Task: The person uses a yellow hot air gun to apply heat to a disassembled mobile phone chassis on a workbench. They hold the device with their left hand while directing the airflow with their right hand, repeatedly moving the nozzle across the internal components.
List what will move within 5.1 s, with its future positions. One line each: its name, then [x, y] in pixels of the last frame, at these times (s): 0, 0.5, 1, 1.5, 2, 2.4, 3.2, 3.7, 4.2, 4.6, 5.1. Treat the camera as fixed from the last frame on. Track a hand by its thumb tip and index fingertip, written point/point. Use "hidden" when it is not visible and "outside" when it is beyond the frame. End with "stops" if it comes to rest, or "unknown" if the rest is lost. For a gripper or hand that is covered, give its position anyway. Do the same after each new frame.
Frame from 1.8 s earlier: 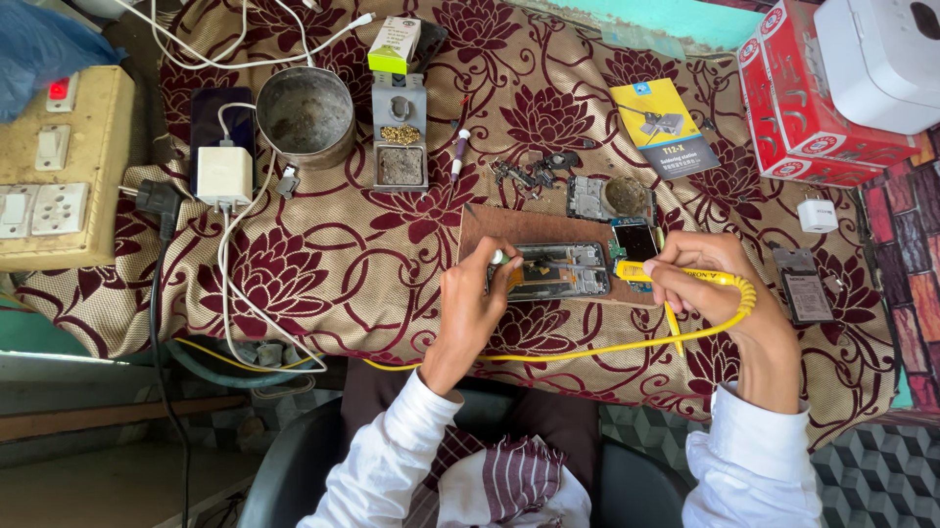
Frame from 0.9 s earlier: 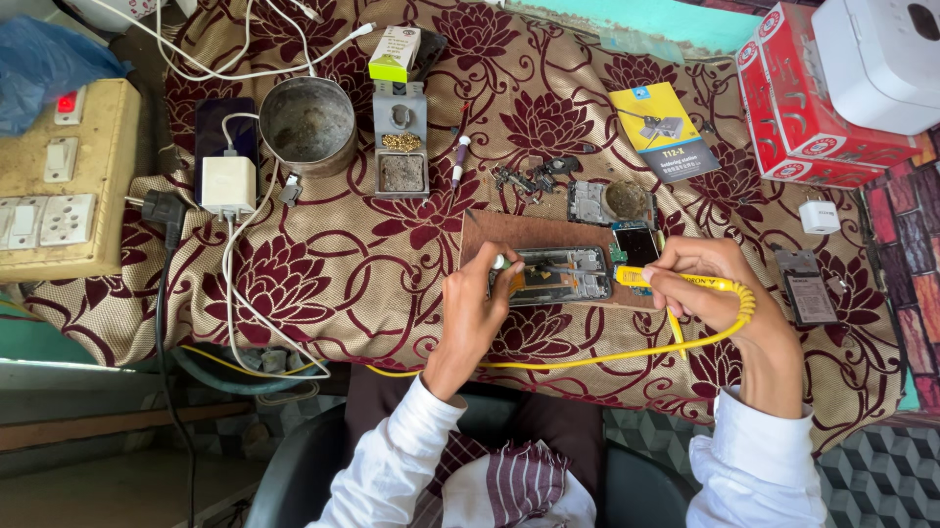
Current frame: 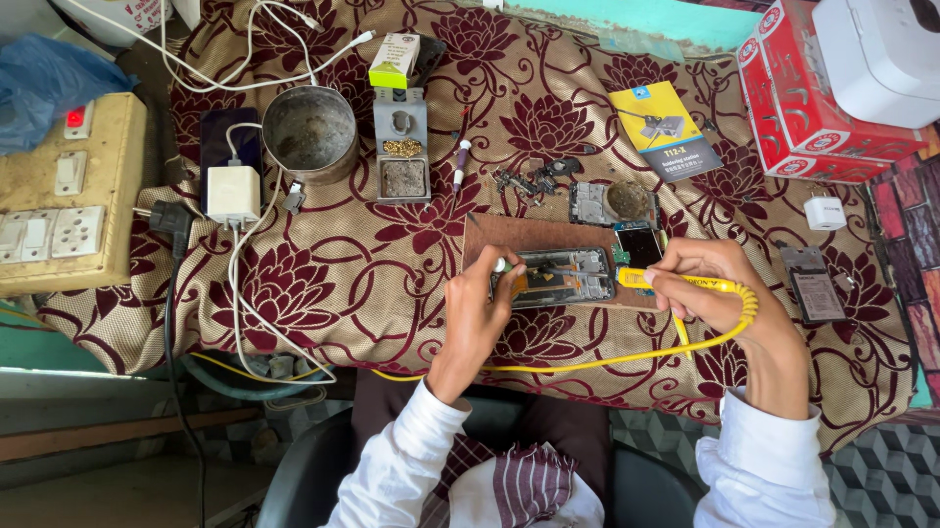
yellow soldering iron: [642, 279] [641, 279] [642, 278] [642, 277] [631, 275] [625, 269] [649, 314] stops
small green-handled screwdriver: [502, 265] [502, 266] [503, 267] [502, 264] [500, 267] [508, 275] [513, 260] [517, 285] stops
left hand: [513, 270]/[508, 261] [514, 269]/[510, 262] [516, 267]/[512, 259] [515, 264]/[509, 256] [511, 270]/[507, 260] [523, 275]/[516, 265] [528, 260]/[523, 255] [529, 284]/[524, 275] [527, 283]/[526, 276] [523, 285]/[526, 276] [519, 285]/[524, 277]
right hand: [651, 283]/[665, 294] [652, 283]/[660, 294] [652, 284]/[663, 296] [651, 281]/[661, 291] [650, 275]/[648, 285] [642, 273]/[642, 278] [664, 322]/[670, 330] stops

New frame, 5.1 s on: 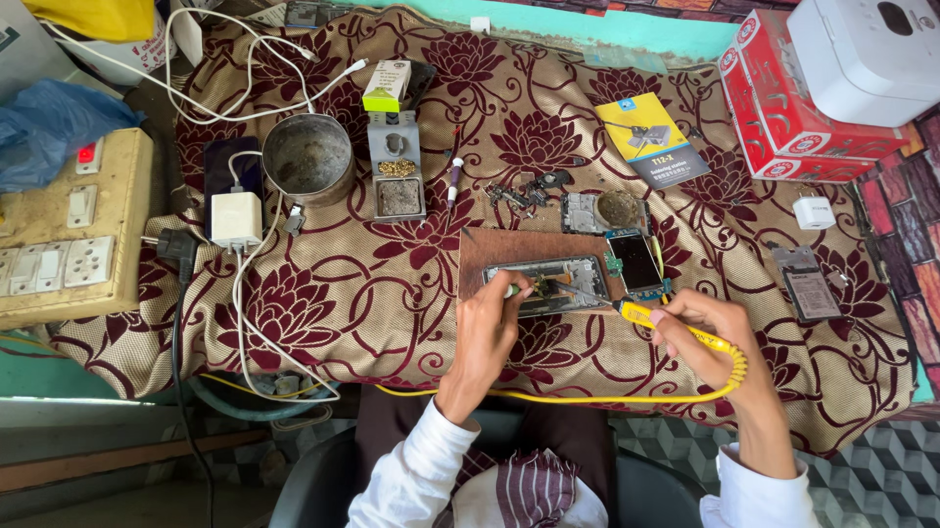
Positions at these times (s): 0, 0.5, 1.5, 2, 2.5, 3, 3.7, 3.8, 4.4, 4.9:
yellow soldering iron: [643, 315] [648, 315] [646, 313] [643, 310] [641, 317] [630, 314] [620, 311] [616, 311] [623, 299] [616, 307]
right hand: [659, 321]/[664, 334] [663, 319]/[667, 330] [660, 317]/[668, 332] [657, 312]/[665, 330] [657, 319]/[660, 327] [642, 314]/[651, 331] [622, 317]/[639, 326] [620, 320]/[636, 330] [636, 288]/[649, 316] [615, 318]/[630, 323]

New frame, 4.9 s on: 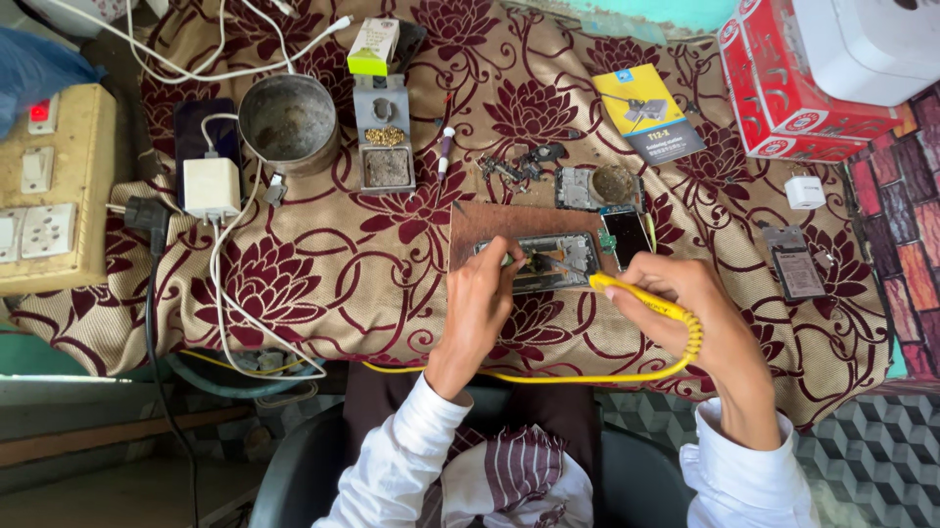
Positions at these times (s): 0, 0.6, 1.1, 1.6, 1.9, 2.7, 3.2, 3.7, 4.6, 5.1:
yellow soldering iron: [613, 286] [614, 287] [617, 286] [617, 275] [610, 279] [616, 261] [615, 262] [673, 258] [677, 209] [694, 205]
right hand: [612, 297]/[626, 303] [614, 297]/[629, 304] [620, 294]/[635, 304] [624, 268]/[639, 293] [613, 284]/[634, 294] [625, 246]/[643, 272] [623, 254]/[637, 276] [695, 252]/[688, 263] [687, 197]/[686, 211] [710, 198]/[705, 215]

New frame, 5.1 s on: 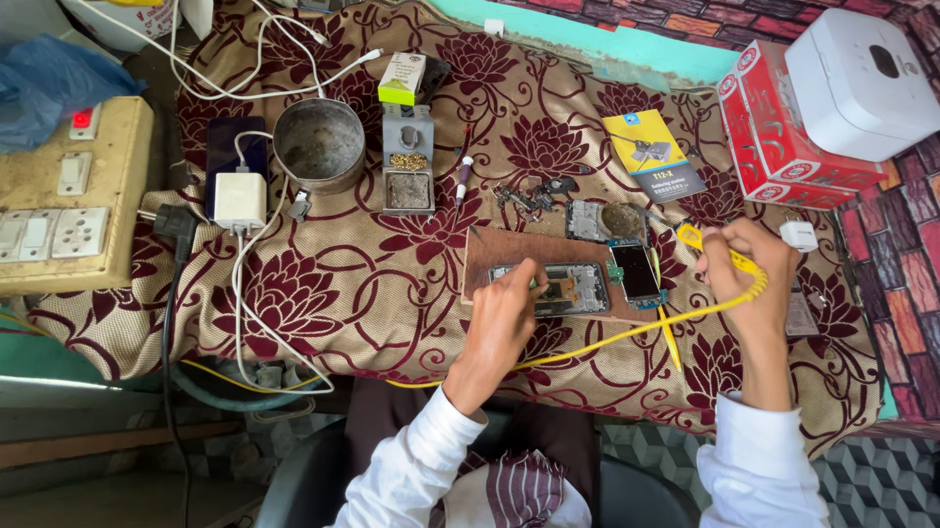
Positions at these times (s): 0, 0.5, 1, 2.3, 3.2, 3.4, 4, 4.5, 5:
yellow soldering iron: [698, 239] [632, 296] [627, 294] [624, 301] [609, 321] [607, 322] [606, 325] [603, 322] [605, 331]
right hand: [712, 233]/[707, 249] [645, 292]/[650, 309] [637, 288]/[643, 303] [636, 294]/[645, 309] [612, 321]/[624, 328] [612, 323]/[620, 327] [611, 324]/[621, 330] [604, 327]/[617, 332] [610, 332]/[620, 337]

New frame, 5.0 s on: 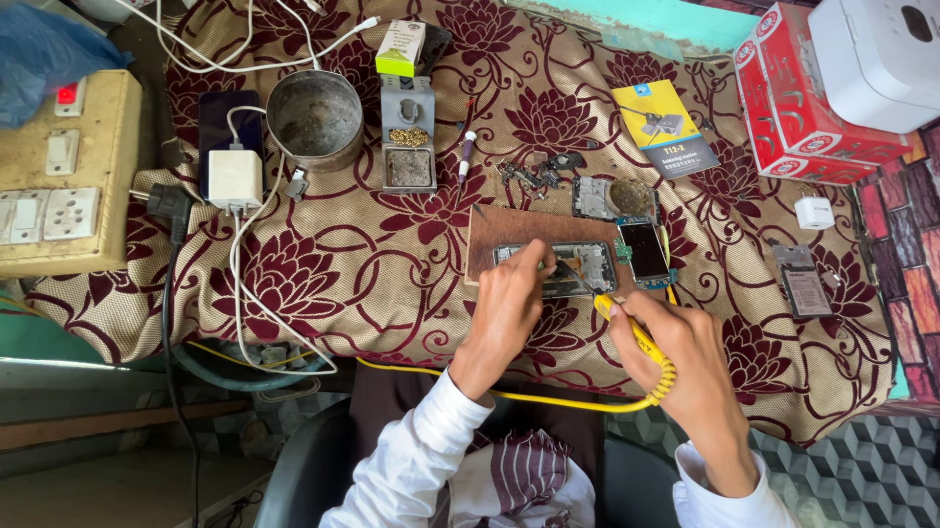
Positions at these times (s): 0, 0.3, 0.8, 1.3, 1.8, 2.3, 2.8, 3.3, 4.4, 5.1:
yellow soldering iron: [611, 312] [608, 313] [602, 319] [598, 319] [592, 324] [578, 333] [584, 340] [626, 329] stops
small green-handled screwdriver: [540, 265] [540, 264] [539, 264] [539, 264] [538, 264] [537, 265] [536, 265] [532, 264] [521, 263] [503, 261]
left hand: [529, 277]/[540, 255] [529, 278]/[540, 254] [529, 279]/[542, 252] [527, 278]/[540, 258] [527, 282]/[540, 255] [528, 278]/[539, 253] [527, 277]/[540, 258] [539, 265]/[539, 261] [526, 261]/[526, 260] [508, 263]/[511, 259]
right hand: [616, 314]/[626, 319] [612, 317]/[621, 320] [601, 320]/[614, 325] [597, 322]/[610, 335] [592, 332]/[604, 339] [578, 349]/[586, 352] [582, 357]/[587, 353] [631, 337]/[638, 336] [633, 334]/[639, 333] [644, 329]/[648, 331]

